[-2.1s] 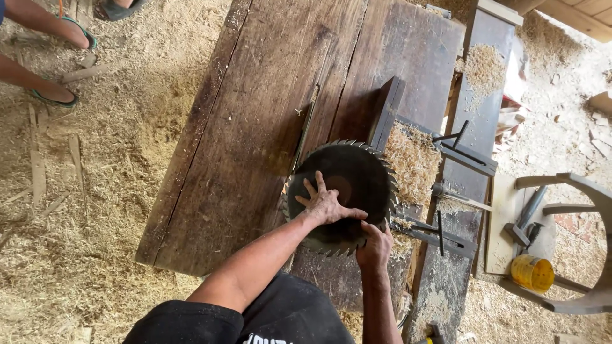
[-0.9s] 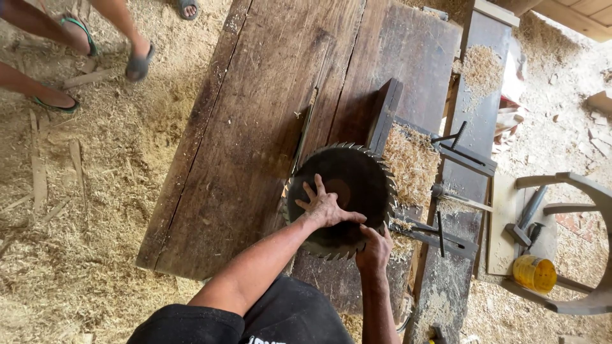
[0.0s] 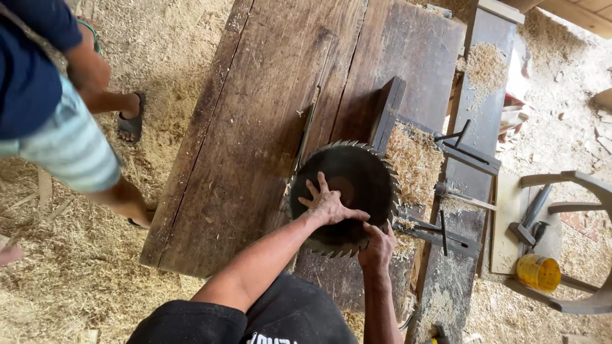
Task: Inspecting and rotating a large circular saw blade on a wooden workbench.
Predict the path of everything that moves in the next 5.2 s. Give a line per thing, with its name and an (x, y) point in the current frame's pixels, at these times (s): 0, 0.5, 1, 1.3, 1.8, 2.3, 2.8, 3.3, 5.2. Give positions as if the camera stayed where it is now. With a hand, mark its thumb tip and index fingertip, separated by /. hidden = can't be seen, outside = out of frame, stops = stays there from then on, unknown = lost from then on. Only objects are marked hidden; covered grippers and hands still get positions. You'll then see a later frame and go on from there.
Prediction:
large circular saw blade: (344, 198) (343, 199) (342, 198) (363, 204) (373, 211) (392, 208) (385, 211) (367, 211) (402, 241)
left hand: (365, 219)/(336, 201) (365, 219)/(335, 201) (364, 220)/(334, 201) (379, 237)/(354, 203) (374, 241)/(381, 208) (387, 249)/(385, 217) (388, 252)/(374, 214) (382, 248)/(360, 216) (395, 235)/(426, 232)
right hand: (368, 224)/(371, 216) (367, 225)/(371, 217) (368, 225)/(371, 217) (397, 237)/(400, 235) (397, 247)/(388, 235) (424, 254)/(418, 240) (419, 255)/(410, 245) (415, 244)/(409, 233) unknown

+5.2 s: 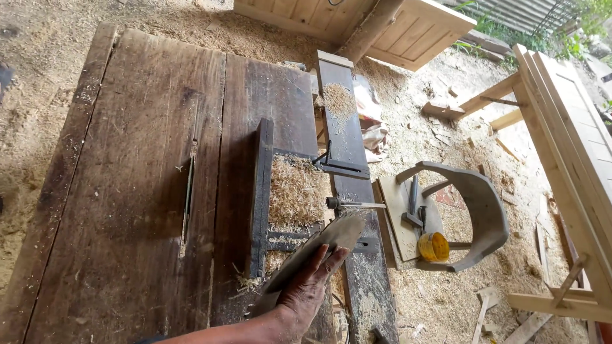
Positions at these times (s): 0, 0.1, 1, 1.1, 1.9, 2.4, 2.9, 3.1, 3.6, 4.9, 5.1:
large circular saw blade: (308, 265) (304, 264) (280, 260) (274, 261) (263, 254) stops
left hand: (301, 262)/(326, 250) (300, 265)/(320, 250) (296, 271)/(273, 266) (292, 269)/(271, 264) (284, 270)/(258, 257) (283, 269)/(257, 256) stops

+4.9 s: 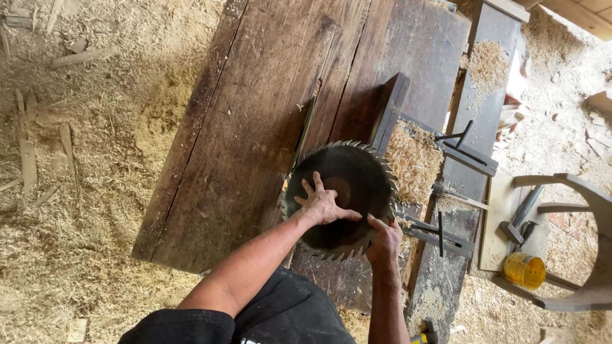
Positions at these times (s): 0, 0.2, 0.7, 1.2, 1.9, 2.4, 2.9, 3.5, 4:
large circular saw blade: (338, 199) (338, 199) (340, 199) (339, 198) (340, 199) (342, 201) (372, 216) (369, 213) (369, 209)
left hand: (357, 219)/(332, 200) (358, 219)/(331, 201) (359, 218)/(332, 201) (358, 219)/(332, 198) (359, 218)/(332, 201) (362, 220)/(334, 201) (371, 248)/(377, 218) (368, 248)/(366, 224) (378, 247)/(359, 224)
right hand: (370, 215)/(373, 210) (371, 215)/(373, 211) (371, 213)/(375, 212) (372, 216)/(375, 213) (371, 214)/(373, 213) (376, 215)/(379, 210) (403, 249)/(400, 243) (401, 259)/(391, 245) (410, 253)/(404, 243)

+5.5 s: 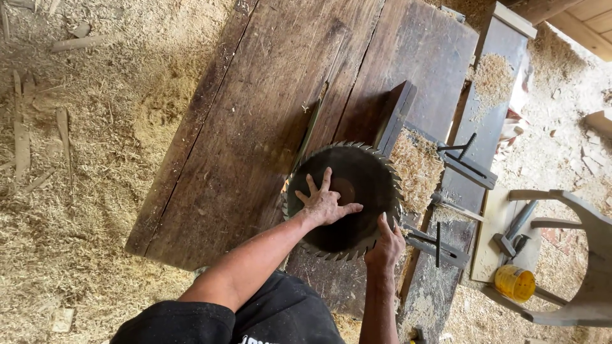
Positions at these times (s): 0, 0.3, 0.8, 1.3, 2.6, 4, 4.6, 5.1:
large circular saw blade: (342, 200) (341, 200) (343, 199) (343, 199) (342, 200) (349, 204) (373, 225) (351, 224)
left hand: (360, 211)/(336, 204) (359, 210)/(335, 205) (359, 209)/(334, 206) (359, 209)/(335, 206) (358, 210)/(335, 206) (366, 218)/(341, 207) (360, 253)/(380, 235) (343, 262)/(358, 223)
right hand: (384, 215)/(381, 212) (383, 213)/(381, 209) (380, 211)/(379, 209) (379, 212)/(380, 208) (378, 213)/(379, 209) (390, 219)/(391, 213) (383, 261)/(376, 249) (372, 266)/(365, 255)

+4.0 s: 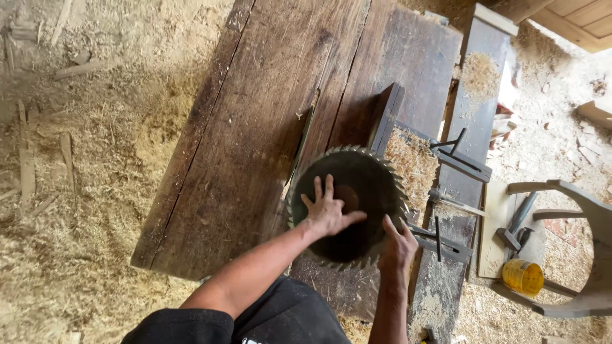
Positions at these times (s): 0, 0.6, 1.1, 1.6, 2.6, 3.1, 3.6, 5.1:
large circular saw blade: (347, 206) (371, 225) (350, 226) (357, 226) (345, 213) stops
left hand: (364, 218)/(340, 210) (361, 252)/(379, 233) (345, 263)/(357, 224) (373, 260)/(354, 230) (365, 229)/(336, 217) stops
right hand: (387, 218)/(387, 212) (384, 261)/(376, 250) (374, 267)/(366, 257) (395, 268)/(385, 254) (382, 233)/(379, 228) stops

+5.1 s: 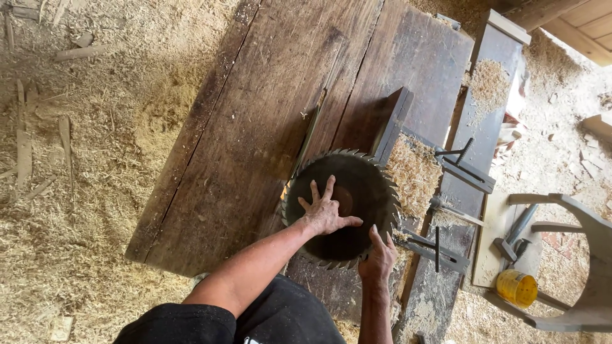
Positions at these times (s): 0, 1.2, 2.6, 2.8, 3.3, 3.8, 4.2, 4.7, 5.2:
large circular saw blade: (341, 208) (339, 208) (358, 233) (355, 229) (346, 216) stops
left hand: (359, 225)/(332, 210) (359, 224)/(331, 211) (371, 270)/(355, 236) (367, 261)/(350, 230) (365, 239)/(340, 215) stops
right hand: (374, 229)/(374, 223) (374, 228)/(373, 223) (401, 277)/(392, 261) (392, 263)/(394, 254) (376, 242)/(385, 234) (373, 238)/(385, 233) (371, 238)/(378, 231) (371, 237)/(385, 234) (371, 240)/(379, 233)

